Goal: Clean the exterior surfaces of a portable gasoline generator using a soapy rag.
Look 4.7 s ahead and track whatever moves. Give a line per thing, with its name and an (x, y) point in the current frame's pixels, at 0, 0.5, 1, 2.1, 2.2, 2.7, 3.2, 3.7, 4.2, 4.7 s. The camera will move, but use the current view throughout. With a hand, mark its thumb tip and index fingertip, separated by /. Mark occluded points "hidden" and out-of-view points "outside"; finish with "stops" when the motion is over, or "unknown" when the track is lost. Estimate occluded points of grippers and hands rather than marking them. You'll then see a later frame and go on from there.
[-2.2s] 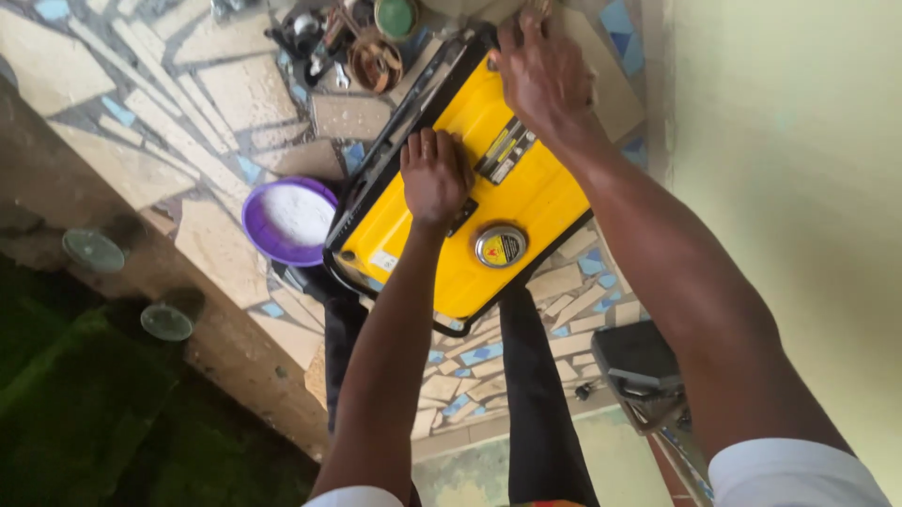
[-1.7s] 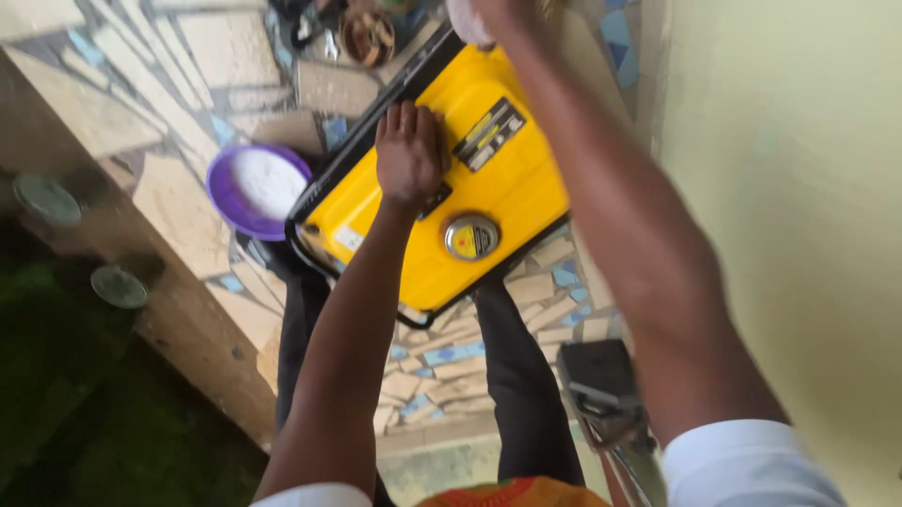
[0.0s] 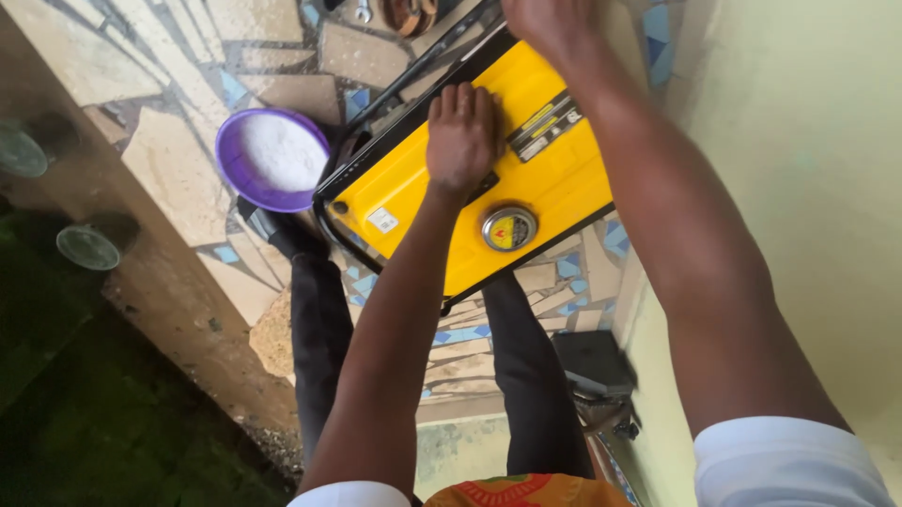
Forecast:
pale pinkish-grey rag: hidden hidden (475, 6) (133, 110) (129, 119) (160, 175) (296, 216) (371, 213) (371, 193) (384, 212)
left hand: (496, 101)/(485, 105) (493, 98)/(479, 93) (460, 104)/(457, 96) (111, 130)/(128, 102) (85, 147)/(123, 121) (124, 180)/(101, 156) (273, 218)/(275, 182) (316, 214)/(323, 178) (257, 239)/(334, 165) (385, 231)/(382, 171)

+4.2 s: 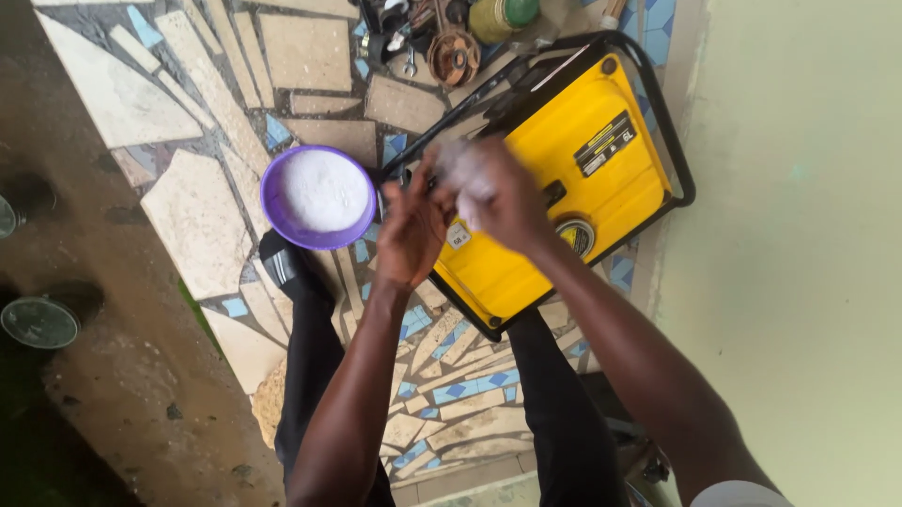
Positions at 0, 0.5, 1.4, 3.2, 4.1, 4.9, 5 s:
pale pinkish-grey rag: (468, 172) (480, 186) (554, 124) hidden (649, 85) (656, 117) (655, 117)
left hand: (394, 196)/(441, 149) (476, 205)/(471, 159) (475, 191)/(467, 160) (597, 165)/(594, 138) (621, 131)/(602, 121) (614, 137)/(596, 129) (612, 138)/(594, 130)
right hand: (462, 187)/(468, 155) (475, 202)/(484, 146) (574, 138)/(567, 125) (617, 120)/(616, 121) (649, 107)/(666, 61) (632, 138)/(661, 85) (612, 128)/(643, 75)

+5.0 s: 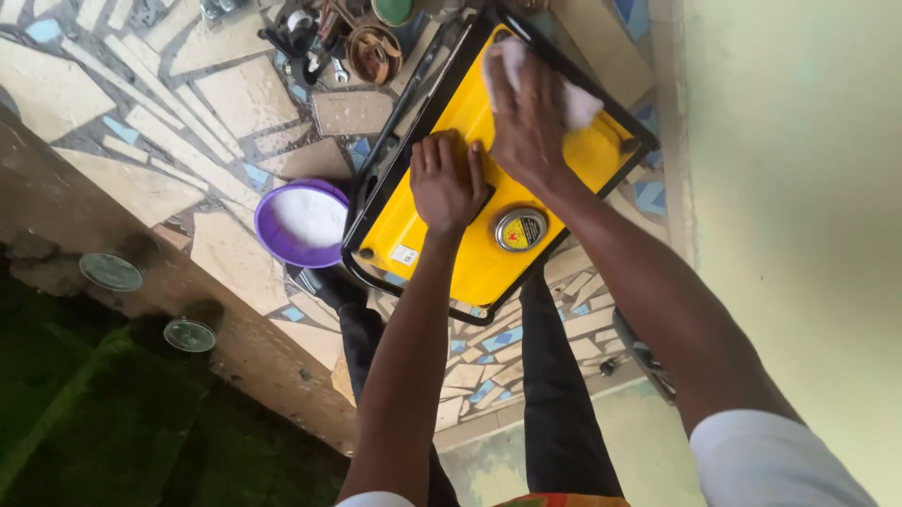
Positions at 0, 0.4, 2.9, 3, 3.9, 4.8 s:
pale pinkish-grey rag: (541, 85) (551, 106) hidden hidden hidden (592, 173)
left hand: (474, 142)/(455, 135) (471, 153)/(457, 147) (454, 143)/(441, 137) (456, 144)/(443, 139) (451, 138)/(442, 133) (442, 135)/(429, 123)
right hand: (499, 108)/(500, 46) (522, 138)/(529, 92) unknown

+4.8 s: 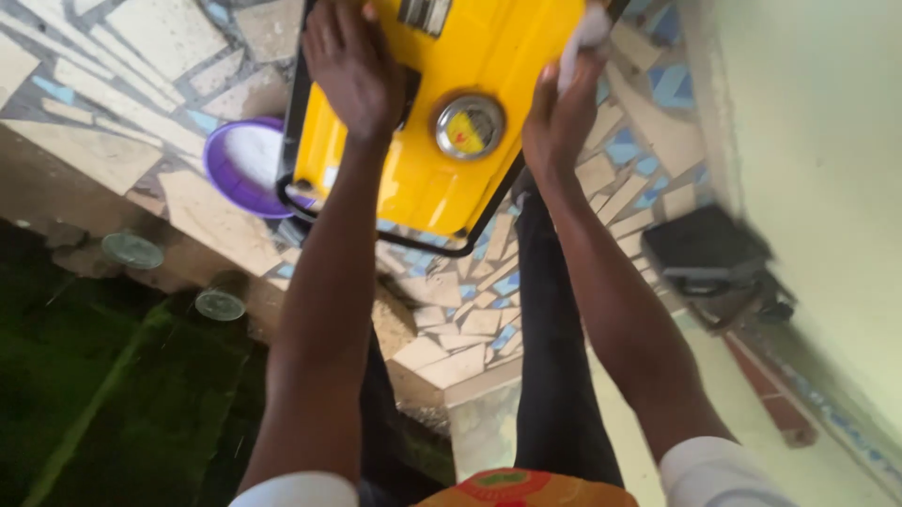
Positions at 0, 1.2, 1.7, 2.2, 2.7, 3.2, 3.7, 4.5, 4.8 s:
pale pinkish-grey rag: (584, 39) (445, 81) (428, 97) (470, 89) (477, 84) (488, 127) (497, 166) (454, 185) (467, 163)
left hand: (368, 10)/outside (313, 111)/(312, 109) (349, 143)/(322, 115) (403, 133)/(341, 79) (400, 131)/(336, 82) (400, 144)/(339, 90) (398, 152)/(335, 101) (403, 151)/(342, 95) (406, 151)/(347, 96)
right hand: (543, 81)/(575, 45) (429, 129)/(423, 122) (435, 117)/(406, 89) (438, 142)/(427, 133) (454, 90)/(467, 83) (480, 97)/(484, 89) (482, 161)/(508, 149) (419, 190)/(415, 176) (476, 83)/(489, 73)

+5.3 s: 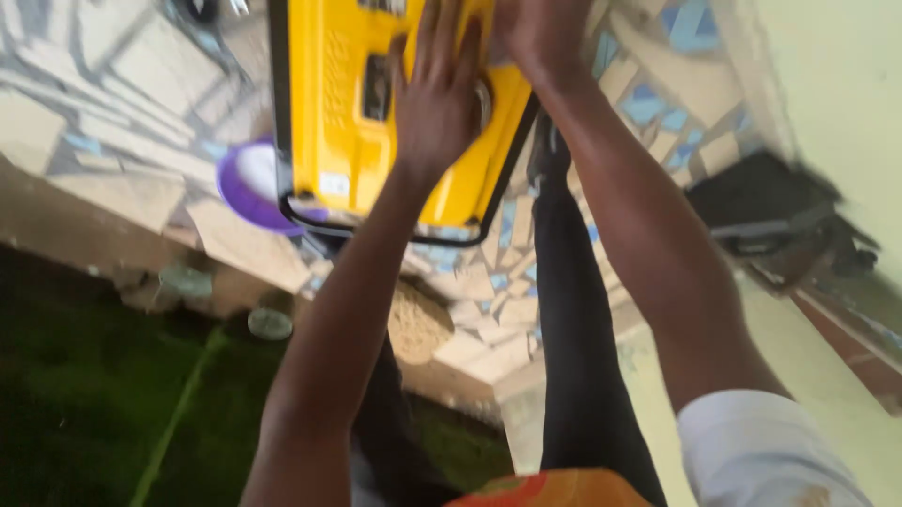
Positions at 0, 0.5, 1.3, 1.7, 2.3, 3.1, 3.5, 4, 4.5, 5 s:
pale pinkish-grey rag: (501, 95) (522, 44) hidden hidden (500, 113) (502, 128) (521, 200) (438, 209) (474, 204) (481, 213)
left hand: (463, 88)/(468, 26) (489, 35)/(493, 34) (415, 149)/(434, 110) (408, 169)/(430, 145) (389, 171)/(401, 137) (392, 209)/(396, 189) (406, 197)/(412, 177) (421, 176)/(469, 137) (417, 180)/(469, 146) (457, 181)/(503, 170)

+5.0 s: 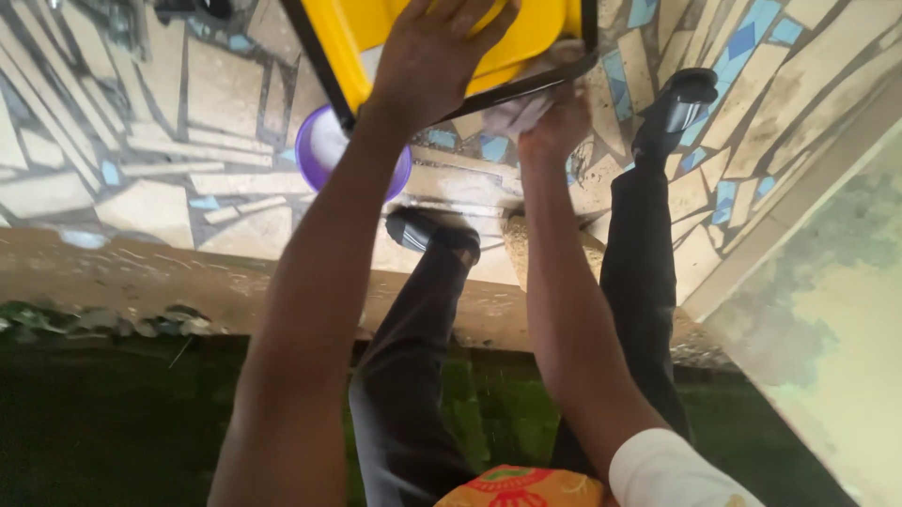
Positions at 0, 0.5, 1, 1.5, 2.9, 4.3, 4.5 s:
pale pinkish-grey rag: (530, 99) (511, 119) (532, 89) (481, 109) (445, 136) outside outside
left hand: (465, 51)/(507, 3) (478, 66)/(514, 17) (460, 64)/(502, 21) (499, 82)/(507, 12) (446, 84)/(438, 46) outside outside
right hand: (577, 74)/(560, 65) (547, 90)/(541, 89) (550, 64)/(546, 59) (481, 106)/(489, 94) (470, 107)/(461, 99) outside outside

